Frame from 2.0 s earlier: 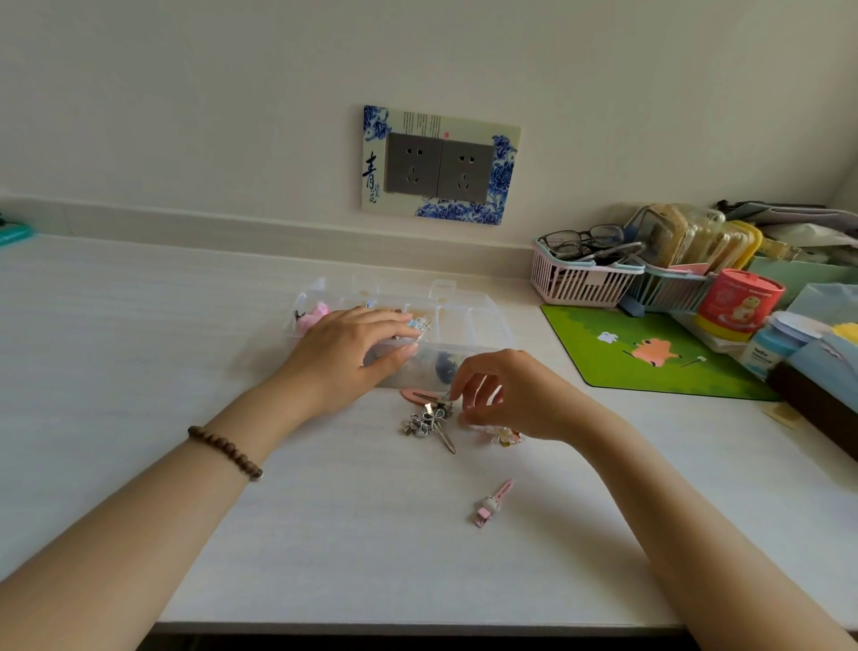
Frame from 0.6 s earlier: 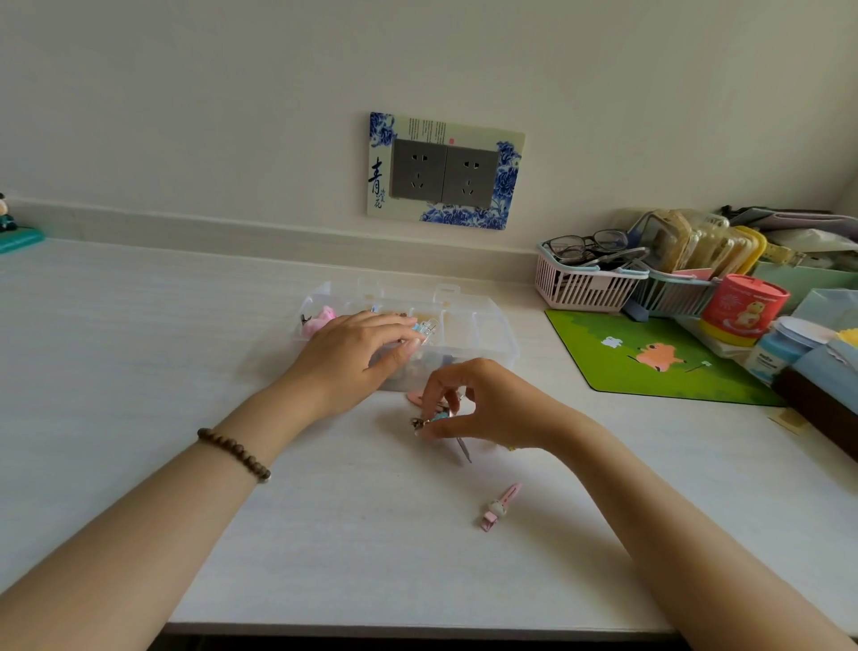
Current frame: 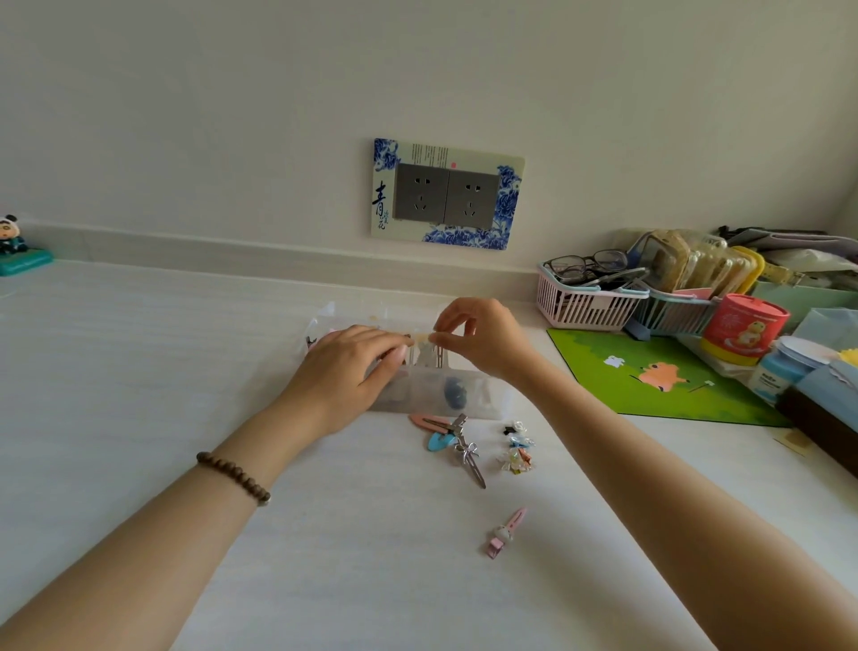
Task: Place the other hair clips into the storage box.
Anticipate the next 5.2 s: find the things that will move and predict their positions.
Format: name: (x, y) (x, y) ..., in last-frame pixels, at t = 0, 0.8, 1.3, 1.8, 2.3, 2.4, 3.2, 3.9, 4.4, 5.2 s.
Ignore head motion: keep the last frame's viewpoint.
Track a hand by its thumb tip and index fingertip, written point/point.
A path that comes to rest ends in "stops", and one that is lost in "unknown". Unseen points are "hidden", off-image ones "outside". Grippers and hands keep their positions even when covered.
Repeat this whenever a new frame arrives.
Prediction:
long silver bow hair clip: (468, 454) (468, 454) (468, 454) (474, 460) (509, 354) (518, 336) hidden hidden hidden hidden
peach oval hair clip: (430, 423) (430, 423) (430, 423) (430, 423) (430, 423) (430, 423) (436, 423) (484, 336) (505, 342) hidden
left hand: (403, 345)/(414, 340) (414, 356)/(427, 348) (422, 364)/(433, 356) (422, 361)/(433, 351) (426, 365)/(434, 352) (429, 365)/(437, 352) (422, 363)/(436, 357) stops
right hand: (430, 338)/(437, 333) (437, 334)/(438, 329) (494, 328)/(492, 328) (458, 456)/(465, 437) (496, 341)/(485, 318) (508, 321)/(502, 306) (449, 434)/(437, 414) (502, 343)/(507, 333) (516, 331)/(525, 316) (449, 452)/(435, 424)

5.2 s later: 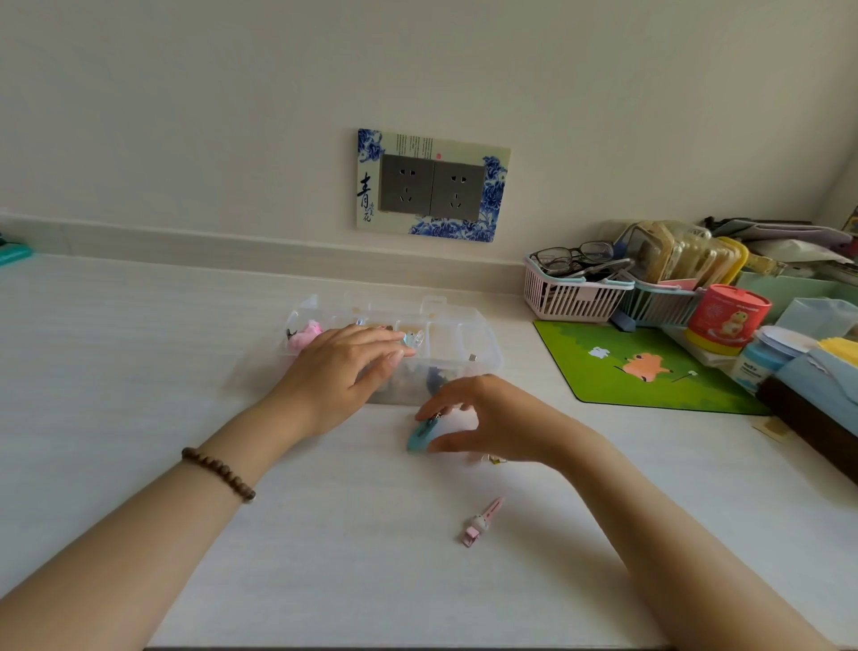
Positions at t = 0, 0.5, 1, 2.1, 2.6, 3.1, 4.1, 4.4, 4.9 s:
blue oval hair clip: (422, 432) (441, 364) (485, 334) (473, 385) (473, 385) (473, 385) (473, 385) (473, 385) hidden
pink hair clip with charm: (481, 522) (481, 522) (481, 522) (460, 508) (472, 340) hidden hidden hidden hidden
small black claw clip: (493, 420) (493, 420) (493, 420) (493, 420) (493, 420) (493, 420) (453, 325) hidden hidden
right hand: (429, 442)/(415, 415) (444, 373)/(438, 343) (486, 329)/(486, 310) (452, 519)/(462, 502) (463, 319)/(464, 311) (488, 334)/(492, 335) (452, 328)/(464, 328) (459, 327)/(462, 326) (473, 438)/(471, 416)

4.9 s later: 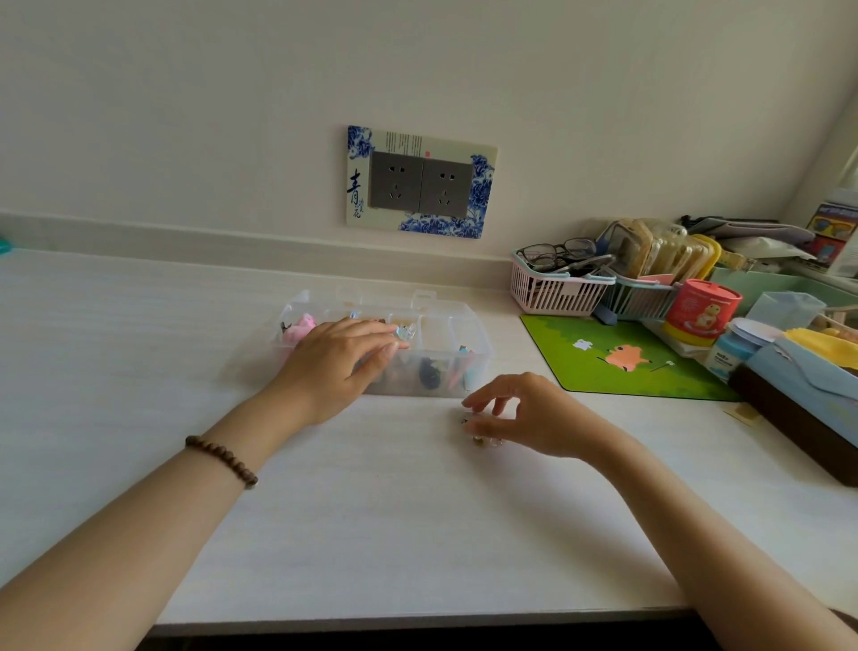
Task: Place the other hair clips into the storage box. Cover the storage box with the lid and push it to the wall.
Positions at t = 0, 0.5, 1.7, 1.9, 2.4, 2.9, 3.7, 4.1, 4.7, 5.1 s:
small blue claw clip: (471, 421) (441, 400) hidden hidden hidden hidden hidden hidden hidden hidden
small clear and gold claw clip: (480, 439) (480, 439) (474, 435) (459, 410) hidden hidden hidden hidden hidden hidden
small red-orange claw clip: (495, 434) (495, 434) (495, 434) (495, 434) (495, 434) (483, 393) (463, 325) hidden hidden hidden
left hand: (393, 344)/(408, 342) (395, 344)/(410, 342) (393, 344)/(408, 340) (396, 345)/(408, 342) (396, 343)/(404, 335) (396, 343)/(405, 336) (395, 344)/(404, 336) (405, 357)/(410, 340) (334, 247)/(317, 270) (310, 208)/(309, 247)
right hand: (465, 424)/(462, 405) (446, 402)/(445, 395) (465, 439)/(459, 425) (458, 409)/(450, 399) (447, 318)/(447, 313) (485, 434)/(477, 419) (461, 322)/(456, 313) (453, 293)/(455, 288) (460, 276)/(469, 298) (477, 242)/(465, 263)

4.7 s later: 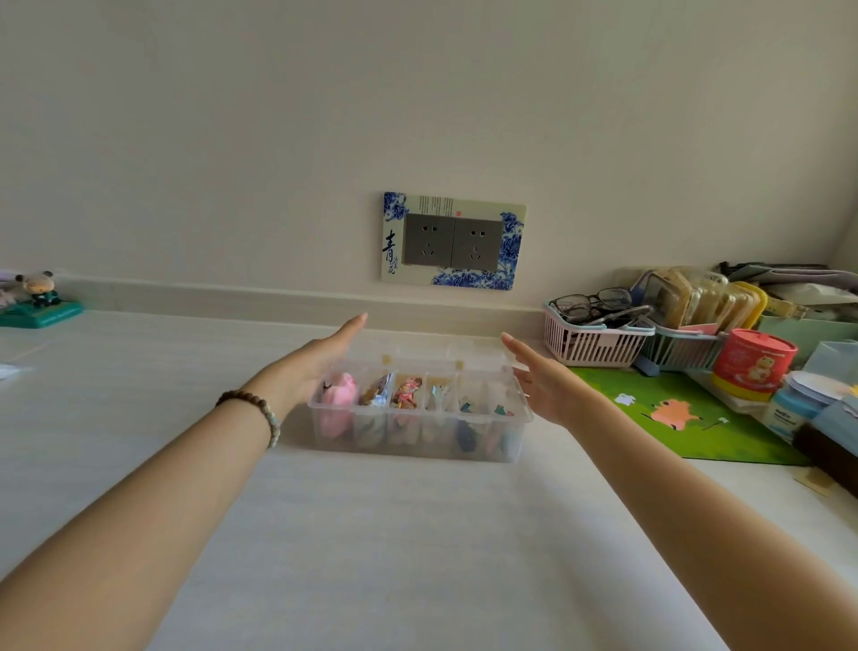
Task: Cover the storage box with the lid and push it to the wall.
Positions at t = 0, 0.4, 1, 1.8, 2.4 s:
clear storage box with yellow-handled lid: (418, 415) (419, 406) (416, 416) (473, 401) (481, 336)
left hand: (374, 310)/(356, 329) (353, 278)/(350, 310) (363, 370)/(326, 347) (454, 384)/(448, 350) (464, 327)/(462, 308)
right hand: (497, 336)/(504, 353) (514, 306)/(500, 322) (495, 386)/(518, 365) (516, 413)/(511, 370) (506, 353)/(508, 315)

